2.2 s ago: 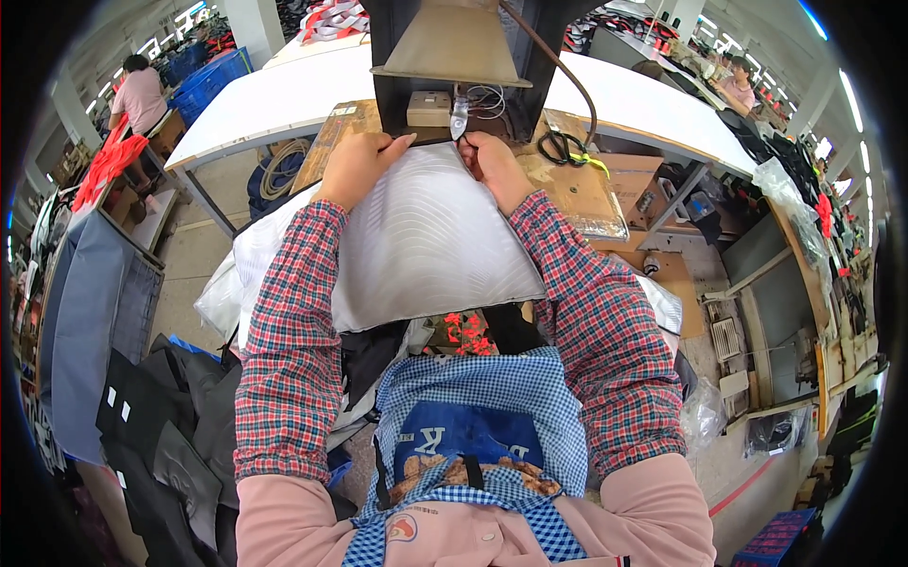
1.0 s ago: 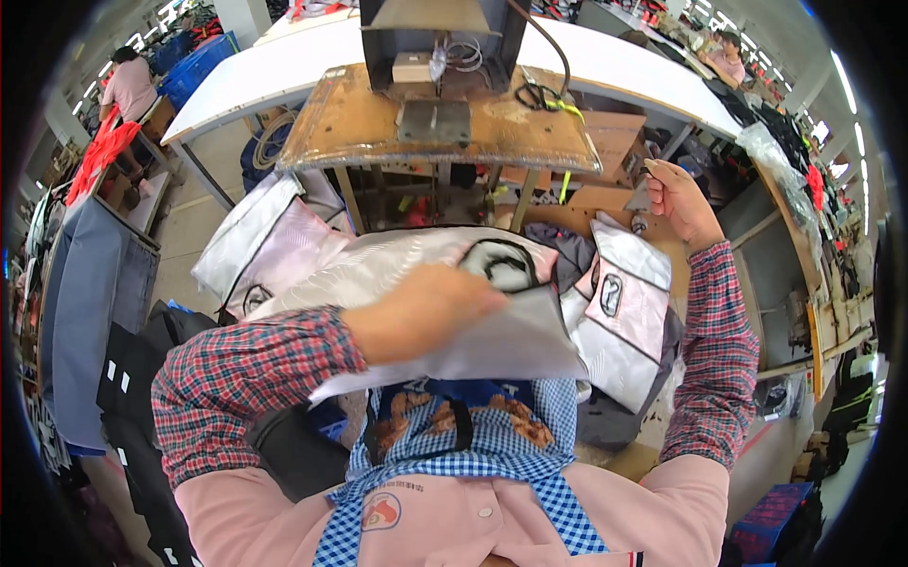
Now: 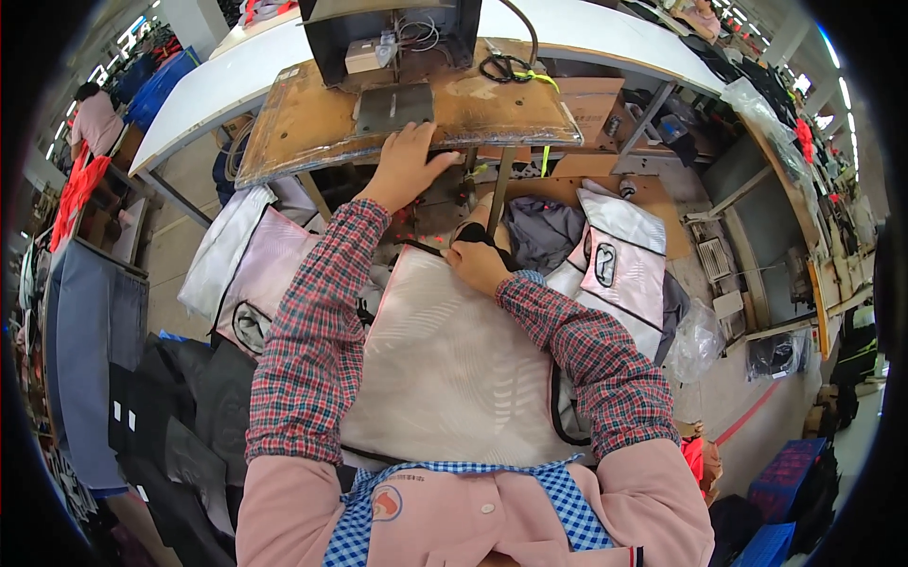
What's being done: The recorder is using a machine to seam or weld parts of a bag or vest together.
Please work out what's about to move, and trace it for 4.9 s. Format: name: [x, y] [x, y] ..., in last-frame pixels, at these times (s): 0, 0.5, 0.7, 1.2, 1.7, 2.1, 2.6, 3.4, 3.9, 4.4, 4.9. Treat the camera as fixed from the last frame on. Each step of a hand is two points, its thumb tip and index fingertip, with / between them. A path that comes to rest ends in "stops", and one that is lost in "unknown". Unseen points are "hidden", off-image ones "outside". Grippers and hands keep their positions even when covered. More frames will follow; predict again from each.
white and pink inside-out bag with black trim: [457, 361] [463, 341] [460, 315] [470, 264] [472, 248] [477, 244] [475, 285] [501, 319] [490, 295] [481, 232] [480, 199]
left hand: [462, 152]/[450, 130] [360, 174]/[389, 188] [373, 139]/[391, 143] [385, 75]/[385, 94] [392, 63]/[391, 78] [393, 60]/[393, 72] [356, 116]/[371, 130] [377, 348]/[391, 340] [431, 239]/[445, 237] [397, 107]/[404, 119] [392, 76]/[396, 80]
right hand: [458, 252]/[466, 256] [456, 205]/[472, 210] [463, 167]/[476, 170] [464, 101]/[480, 108] [466, 86]/[476, 91] [466, 81]/[475, 86] [469, 125]/[479, 136] [453, 305]/[448, 278] [509, 218]/[517, 210] [475, 125]/[490, 134] [460, 84]/[475, 92]

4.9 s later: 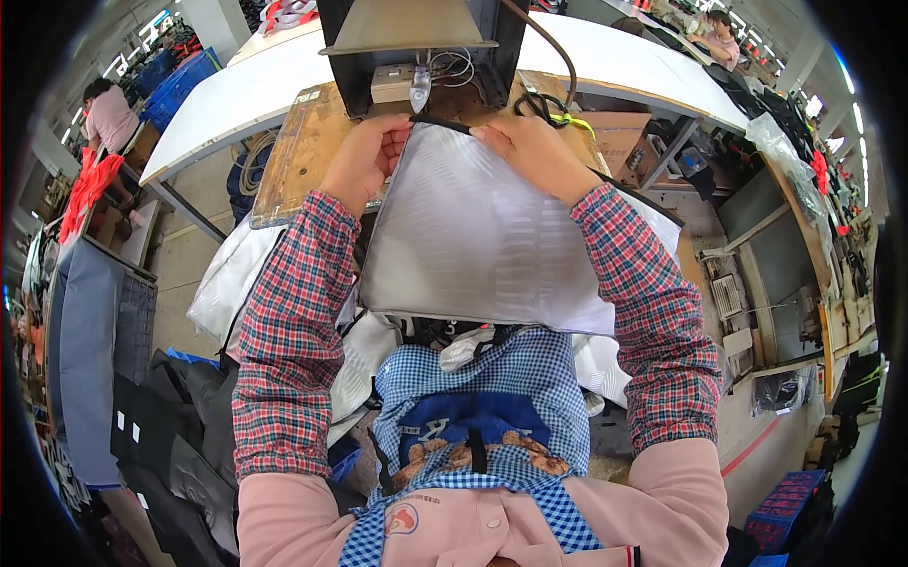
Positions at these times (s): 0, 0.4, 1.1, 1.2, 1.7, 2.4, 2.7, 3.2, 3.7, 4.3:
white and pink inside-out bag with black trim: [490, 238] [485, 226] [534, 264] [572, 275] [753, 325] [637, 301] [624, 289] stops
white and pink inside-out bag with black trim: [230, 281] [230, 281] [230, 281] [230, 281] [230, 281] [230, 281] [230, 281] [230, 281] [229, 312] [273, 411]
left hand: [404, 118]/[408, 123] [404, 109]/[409, 111] [334, 205]/[336, 232] [364, 311]/[356, 310] [422, 472]/[424, 448] [395, 400]/[385, 397] [349, 357]/[347, 361] [343, 361]/[332, 348] [331, 307]/[325, 299] [315, 480]/[319, 448]
right hand: [482, 134]/[496, 141] [480, 124]/[491, 125] [574, 180]/[579, 186] [646, 203]/[639, 199] [862, 253]/[861, 254] [681, 321]/[679, 329] [591, 344]/[595, 340] [550, 340]/[555, 325] [548, 335]/[552, 323] [452, 334]/[445, 284]

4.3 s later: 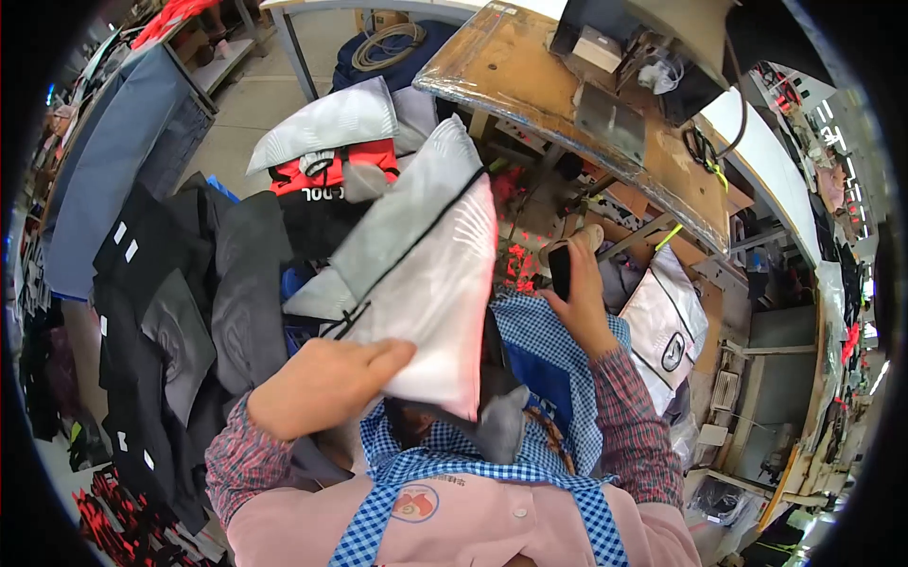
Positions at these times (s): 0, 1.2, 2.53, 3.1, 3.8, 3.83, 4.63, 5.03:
white and pink inside-out bag with black trim: [426, 283] [672, 468] [606, 251] [599, 240] [599, 239] [599, 239] [605, 270] [585, 436]
left hand: [376, 383]/[405, 348] [576, 253]/[576, 221] [608, 97]/[581, 93] [606, 90]/[580, 89] [606, 88]/[581, 86] [606, 88]/[581, 86] [601, 102]/[574, 106] [506, 143]/[507, 108]
right hand: [549, 291]/[573, 243] [611, 261]/[604, 254] [651, 106]/[638, 106] [646, 100]/[635, 100] [649, 98]/[636, 98] [650, 98]/[636, 98] [642, 248]/[643, 214] [463, 261]/[468, 248]

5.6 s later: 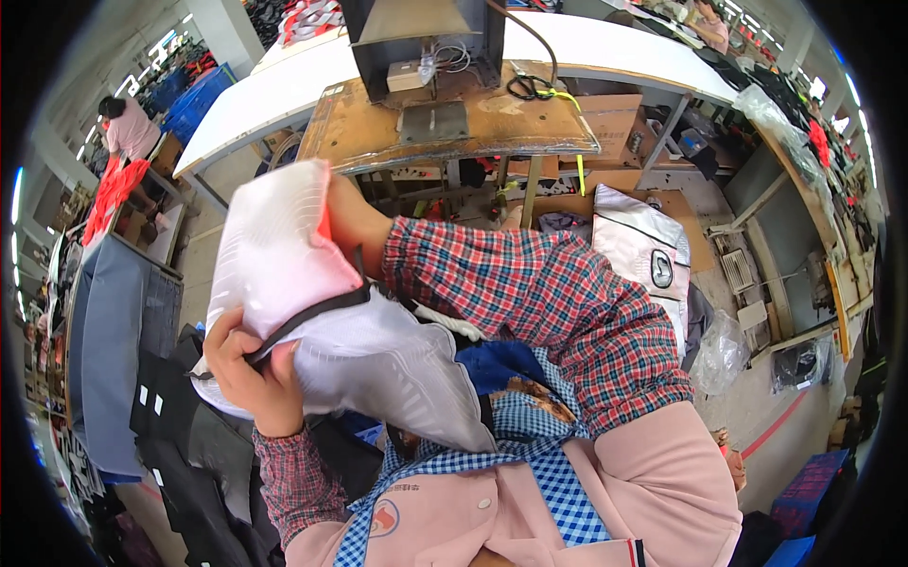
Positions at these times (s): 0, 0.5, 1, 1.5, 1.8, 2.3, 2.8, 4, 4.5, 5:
white and pink inside-out bag with black trim: [326, 305] [382, 253] [411, 224] [413, 208] [412, 207] [413, 204] [412, 203] [513, 299] [591, 346] [553, 322]
left hand: [278, 329]/[252, 334] [338, 150]/[323, 160] [395, 132]/[382, 139] [392, 115]/[382, 121] [391, 110]/[377, 118] [388, 107]/[374, 116] [387, 103]/[371, 114] [466, 212]/[429, 218] [661, 449]/[637, 445] [625, 419]/[622, 412]
right hand: [295, 183]/[279, 190] [438, 261]/[442, 260] [450, 95]/[445, 112] [447, 90]/[439, 101] [445, 85]/[438, 95] [446, 84]/[438, 94] [443, 80]/[438, 89] [530, 249]/[520, 254] [670, 243]/[666, 238] [501, 265]/[512, 263]

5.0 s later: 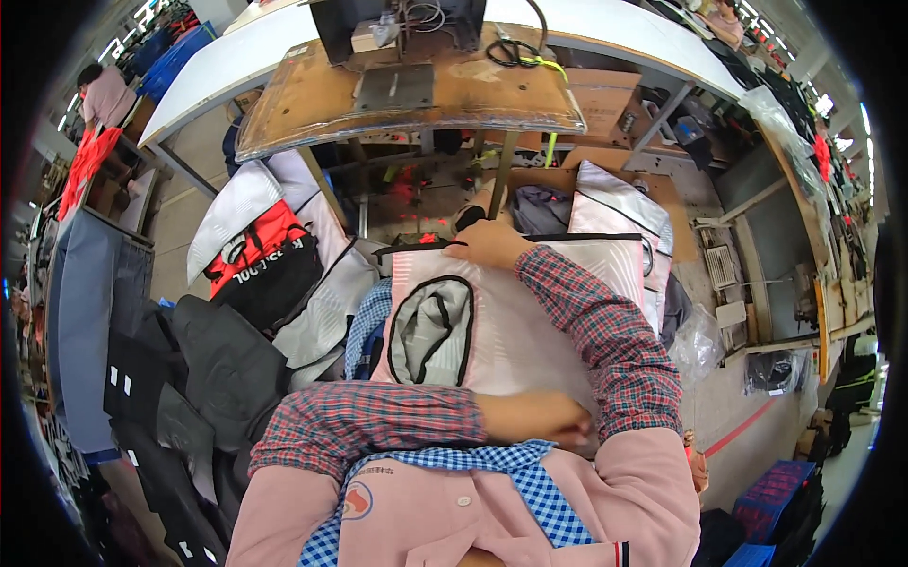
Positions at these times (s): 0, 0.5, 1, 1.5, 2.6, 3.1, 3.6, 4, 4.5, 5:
white and pink inside-out bag with black trim: [504, 319] [488, 282] [487, 234] [488, 213] [503, 300] [509, 319] [517, 303] [480, 289] [478, 219] [484, 190]
left hand: [576, 435]/[574, 425] [369, 126]/[375, 140] [361, 62]/[367, 76] [355, 46]/[363, 57] [348, 187]/[356, 141] [406, 403]/[431, 379] [391, 363]/[411, 342] [419, 190]/[426, 191] [373, 83]/[376, 94] [375, 64]/[380, 70]
right hand: [451, 250]/[466, 246] [453, 134]/[480, 147] [459, 77]/[491, 87] [449, 60]/[476, 69] [454, 166]/[476, 163] [440, 243]/[448, 227] [470, 385]/[463, 338] [498, 230]/[526, 241] [471, 111]/[502, 121] [461, 77]/[493, 90]

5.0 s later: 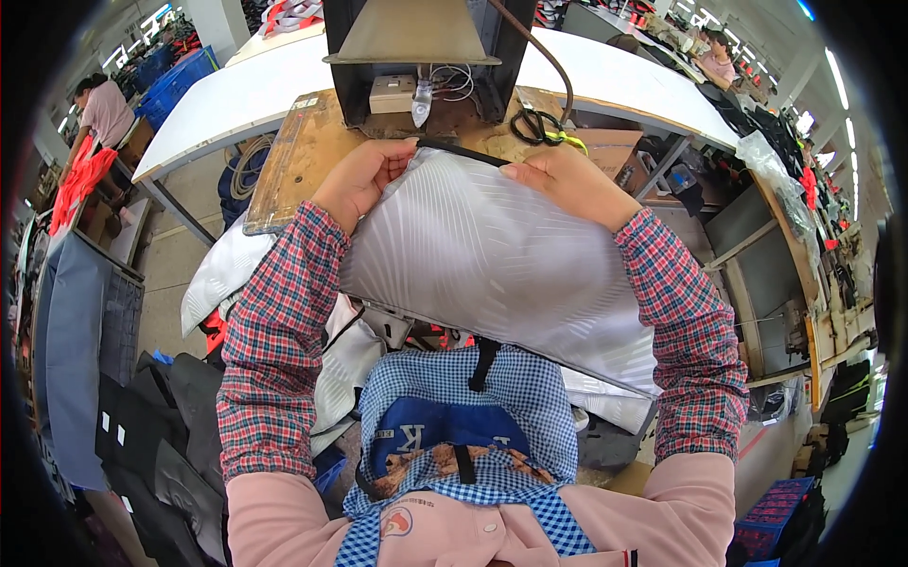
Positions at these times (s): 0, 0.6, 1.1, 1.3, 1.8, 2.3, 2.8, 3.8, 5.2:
white and pink inside-out bag with black trim: [497, 262] [498, 239] [500, 239] [512, 264] [721, 304] [751, 274] [604, 300] stops
red, black and white bag with lettering: [220, 291] [220, 291] [220, 291] [220, 291] [220, 291] [220, 291] [220, 291] [237, 315] [168, 536]
left hand: [412, 141]/[416, 148] [409, 128]/[414, 131] [397, 116]/[399, 119] [364, 140]/[365, 151] [326, 334]/[331, 341] [351, 350]/[354, 355] [339, 391]/[338, 388] [316, 342]/[311, 338] unknown
right hand: [511, 174]/[538, 186] [505, 156]/[525, 162] [510, 156]/[536, 168] [542, 183]/[566, 192] [830, 282]/[823, 287] [825, 255]/[824, 247] [657, 366]/[657, 372] [545, 357]/[543, 351] [320, 525]/[255, 500]

